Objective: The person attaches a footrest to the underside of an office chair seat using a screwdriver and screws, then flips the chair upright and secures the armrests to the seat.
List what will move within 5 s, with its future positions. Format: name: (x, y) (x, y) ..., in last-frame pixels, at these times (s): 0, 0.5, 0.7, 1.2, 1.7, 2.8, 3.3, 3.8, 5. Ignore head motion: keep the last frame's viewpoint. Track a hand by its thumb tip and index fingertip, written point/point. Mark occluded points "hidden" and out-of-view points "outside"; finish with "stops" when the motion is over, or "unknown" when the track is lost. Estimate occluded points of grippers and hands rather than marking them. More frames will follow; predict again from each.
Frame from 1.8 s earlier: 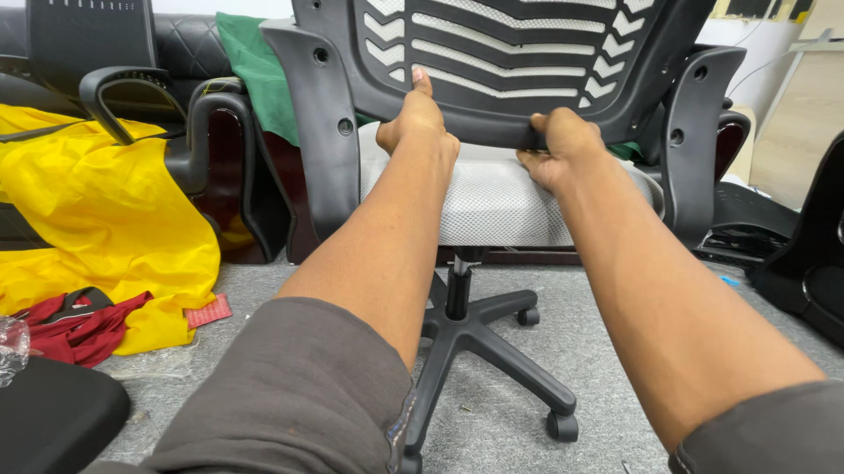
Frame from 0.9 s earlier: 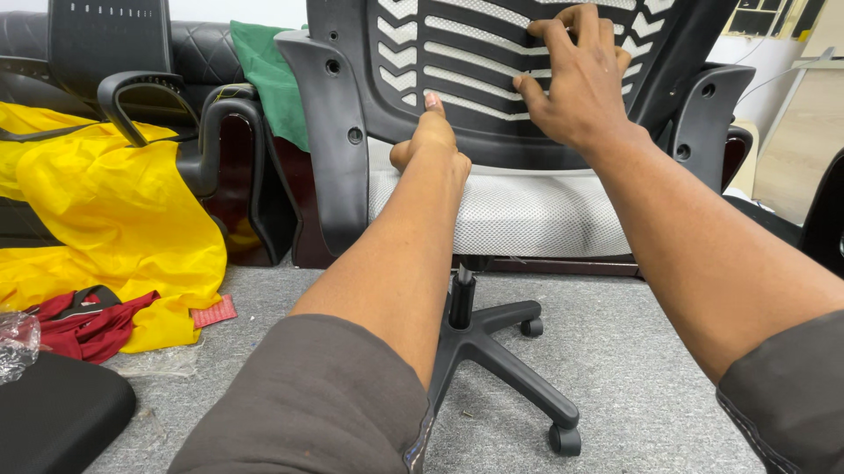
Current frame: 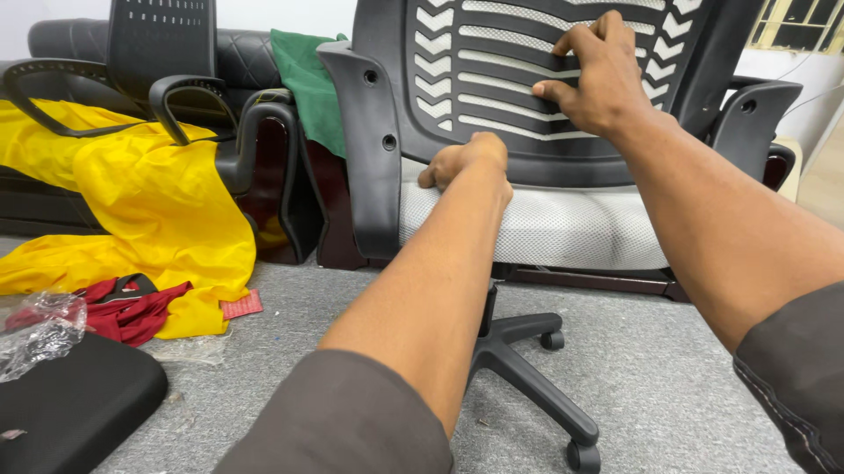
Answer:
black slatted mesh chair backrest: (541, 72) (540, 101) (536, 101) (541, 103) (543, 110) (564, 98) (560, 109) (560, 110) (571, 123)
left hand: (491, 142)/(441, 177) (482, 184)/(469, 189) (538, 182)/(511, 165) (549, 206)/(518, 151) (562, 219)/(517, 171) (576, 216)/(540, 138) (554, 204)/(545, 154) (551, 209)/(546, 166) (548, 175)/(499, 115)
right hand: (537, 97)/(562, 54) (543, 106)/(571, 74) (536, 109)/(565, 74) (539, 110)/(567, 73) (546, 74)/(563, 80) unknown

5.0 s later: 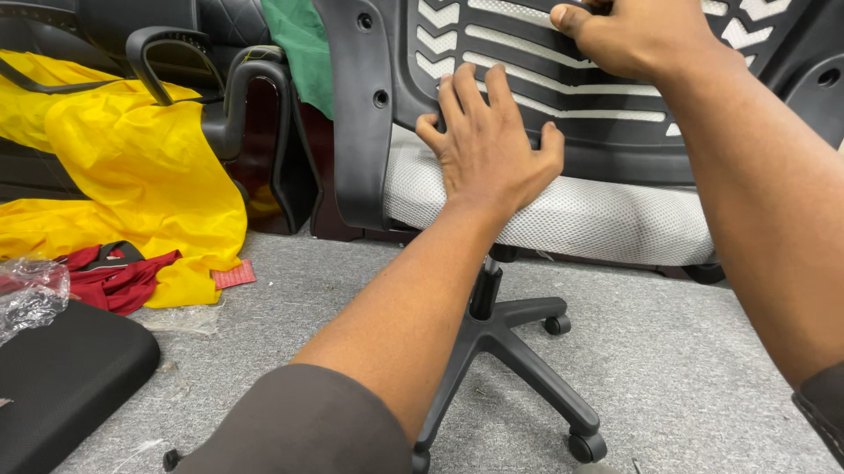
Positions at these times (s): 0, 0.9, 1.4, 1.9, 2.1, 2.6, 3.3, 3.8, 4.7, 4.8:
black slatted mesh chair backrest: (574, 76) (578, 75) (562, 68) (557, 64) (558, 67) (560, 59) (560, 60) (567, 61) stops
office chair with white seat, armrests and wheeled base: (567, 217) (567, 217) (567, 217) (542, 214) (541, 215) (535, 208) (529, 204) (539, 199) (549, 209) (551, 207)
left hand: (548, 135)/(495, 69) (553, 187)/(515, 133) (411, 62)/(329, 40) (337, 17)/(334, 34) (336, 8)/(328, 21) (339, 0)/(369, 39) (357, 15)/(383, 46) (355, 11)/(382, 48) (343, 10)/(377, 43) (343, 8)/(378, 42)
right hand: (555, 15)/(579, 17) (572, 7)/(593, 29) (548, 1)/outside (539, 9)/(588, 32) (538, 14)/(576, 34) (539, 23)/(579, 43) (562, 7)/(578, 7) (566, 19)/(619, 3) (569, 6)/(608, 5) unknown

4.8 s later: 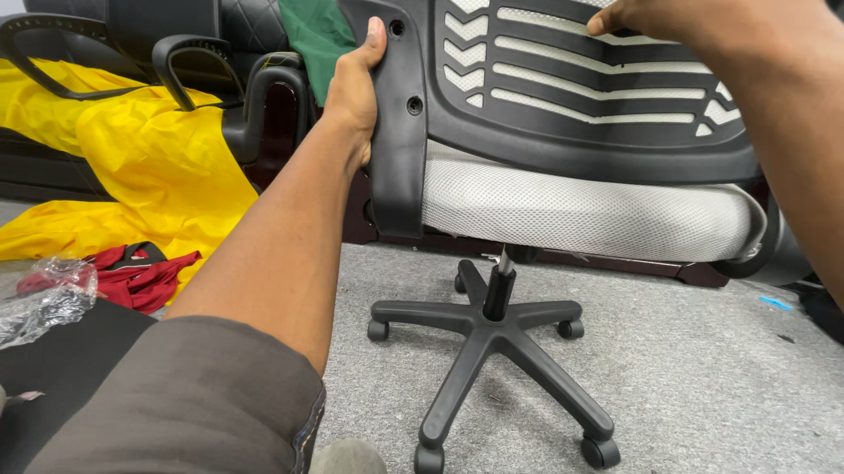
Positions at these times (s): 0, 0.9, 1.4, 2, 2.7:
black slatted mesh chair backrest: (595, 75) (610, 39) (607, 80) (602, 89) (599, 89)
office chair with white seat, armrests and wheeled base: (578, 217) (568, 224) (583, 227) (579, 236) (575, 232)
left hand: (377, 19)/(408, 51) (372, 24)/(400, 59) (409, 83)/(406, 106) (412, 128)/(412, 125) (411, 125)/(421, 128)

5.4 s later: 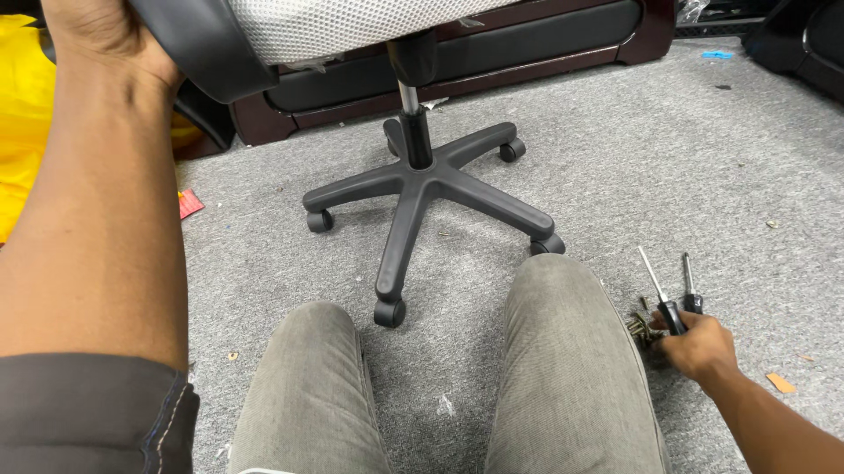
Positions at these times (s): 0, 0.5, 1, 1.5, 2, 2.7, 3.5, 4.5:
office chair with white seat, armrests and wheeled base: hidden hidden outside outside outside outside (297, 6) (291, 5)
black-handled screwdriver: (666, 305) (675, 304) (679, 236) outside outside outside hidden hidden
small metal screw: hidden hidden (626, 256) outside outside outside hidden hidden
right hand: (661, 342)/(659, 323) (654, 334)/(665, 326) (639, 259)/(645, 253) outside outside outside outside outside

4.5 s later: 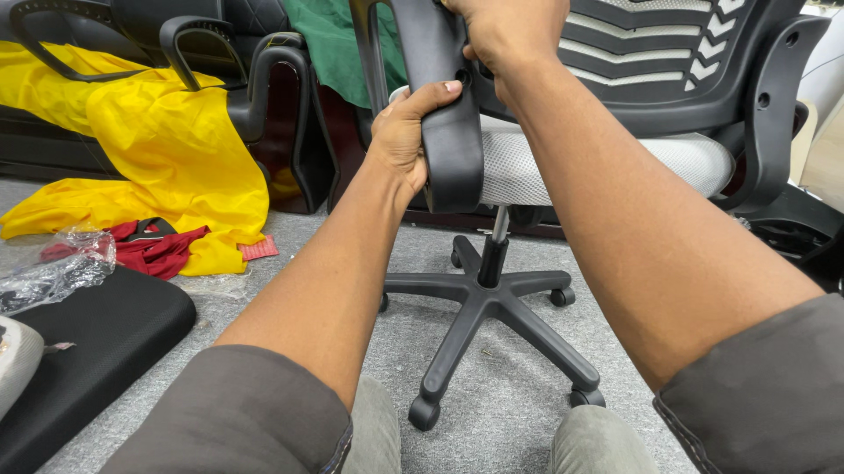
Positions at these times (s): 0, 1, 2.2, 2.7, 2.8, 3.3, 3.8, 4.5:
office chair with white seat, armrests and wheeled base: (517, 174) (557, 160) (577, 162) (575, 161) (574, 159) (564, 164) (554, 149) (537, 147)
black-handled screwdriver: hidden (601, 33) hidden hidden hidden outside outside outside
left hand: (455, 86)/(444, 84) (484, 81)/(467, 71) (497, 83)/(479, 73) (498, 84)/(480, 74) (497, 83)/(479, 73) (488, 88)/(470, 75) (480, 77)/(464, 68) (468, 77)/(449, 71)
right hand: (449, 1)/(468, 17) (639, 70)/(652, 55) outside/(714, 3) unknown

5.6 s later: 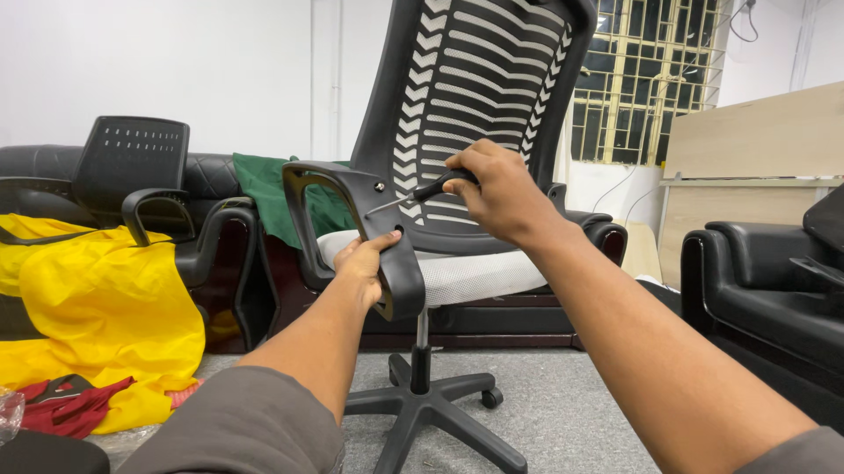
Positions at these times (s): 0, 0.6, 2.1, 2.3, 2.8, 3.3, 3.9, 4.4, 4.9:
black-handled screwdriver: (425, 192) (447, 184) (434, 171) (430, 175) (432, 188) stops
right hand: (444, 186)/(449, 167) (465, 186)/(472, 164) (438, 158)/(450, 137) (453, 159)/(468, 156) (456, 171)/(459, 172) (473, 193)/(464, 176) (461, 181)/(463, 162) (464, 161)/(480, 153) (459, 184)/(466, 166)

